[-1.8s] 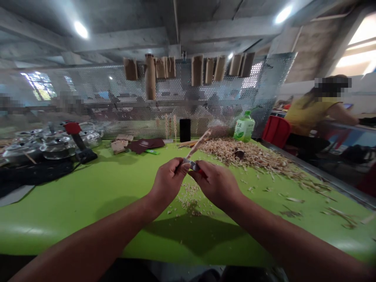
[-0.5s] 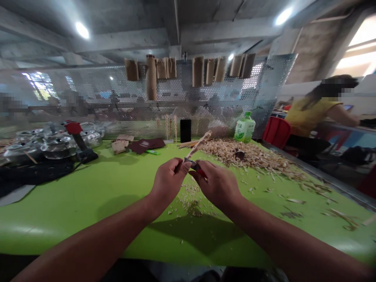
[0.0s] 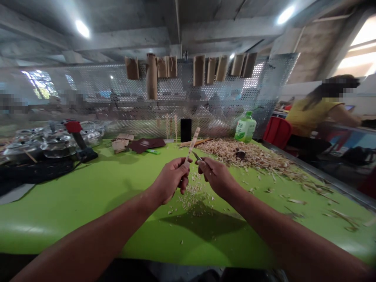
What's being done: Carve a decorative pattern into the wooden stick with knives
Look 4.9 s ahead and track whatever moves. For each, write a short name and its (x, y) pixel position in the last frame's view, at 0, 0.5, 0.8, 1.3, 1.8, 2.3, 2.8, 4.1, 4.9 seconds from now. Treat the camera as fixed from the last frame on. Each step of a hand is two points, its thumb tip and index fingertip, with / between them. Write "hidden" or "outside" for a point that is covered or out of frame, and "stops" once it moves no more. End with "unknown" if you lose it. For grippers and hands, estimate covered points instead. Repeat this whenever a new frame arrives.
left hand: (191, 165)/(194, 164) (190, 163)/(192, 166) (191, 164)/(193, 168) (192, 165)/(195, 167) (193, 169)/(192, 177) (193, 171)/(192, 177) (190, 164)/(189, 171) (194, 167)/(195, 173) (185, 159)/(192, 160)
right hand: (199, 162)/(202, 171) (201, 162)/(202, 168) (200, 162)/(202, 168) (200, 162)/(203, 167) (199, 164)/(204, 171) (198, 163)/(205, 175) (201, 162)/(210, 172) (196, 164)/(203, 177) (202, 159)/(206, 164)

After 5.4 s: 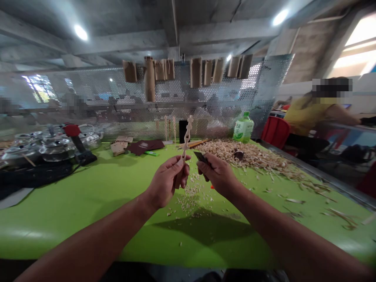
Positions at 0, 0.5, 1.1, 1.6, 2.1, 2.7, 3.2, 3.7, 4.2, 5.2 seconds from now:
carved wooden stick: (184, 150) (183, 151) (184, 152) (193, 160) (194, 163) (185, 148) (174, 154) (167, 151) (181, 158) (184, 162)
red and black utility knife: (205, 163) (203, 162) (197, 165) (225, 158) (224, 150) (220, 161) (207, 172) (200, 172) (198, 165) (218, 150)
left hand: (184, 161)/(190, 159) (185, 163)/(190, 160) (187, 164)/(190, 159) (191, 170)/(190, 172) (188, 170)/(188, 168) (154, 141)/(155, 142) (176, 154)/(179, 155) (171, 154)/(173, 149) (185, 164)/(184, 171) (187, 169)/(189, 172)
right hand: (198, 163)/(202, 170) (198, 163)/(203, 171) (196, 166)/(197, 173) (211, 153)/(213, 151) (211, 149)/(212, 151) (204, 152)/(209, 157) (192, 163)/(195, 169) (189, 171)/(192, 175) (194, 166)/(194, 166) (213, 150)/(212, 150)

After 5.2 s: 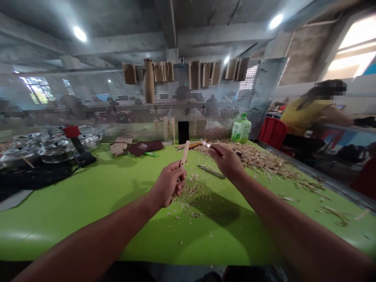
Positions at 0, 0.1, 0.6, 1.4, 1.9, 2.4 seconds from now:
red and black utility knife: (216, 150) (201, 160) (200, 161) (200, 164) (201, 161) (209, 154)
right hand: (211, 150)/(210, 151) (200, 161)/(199, 160) (200, 159)/(200, 160) (195, 165)/(198, 168) (196, 163)/(196, 160) (206, 155)/(206, 156)

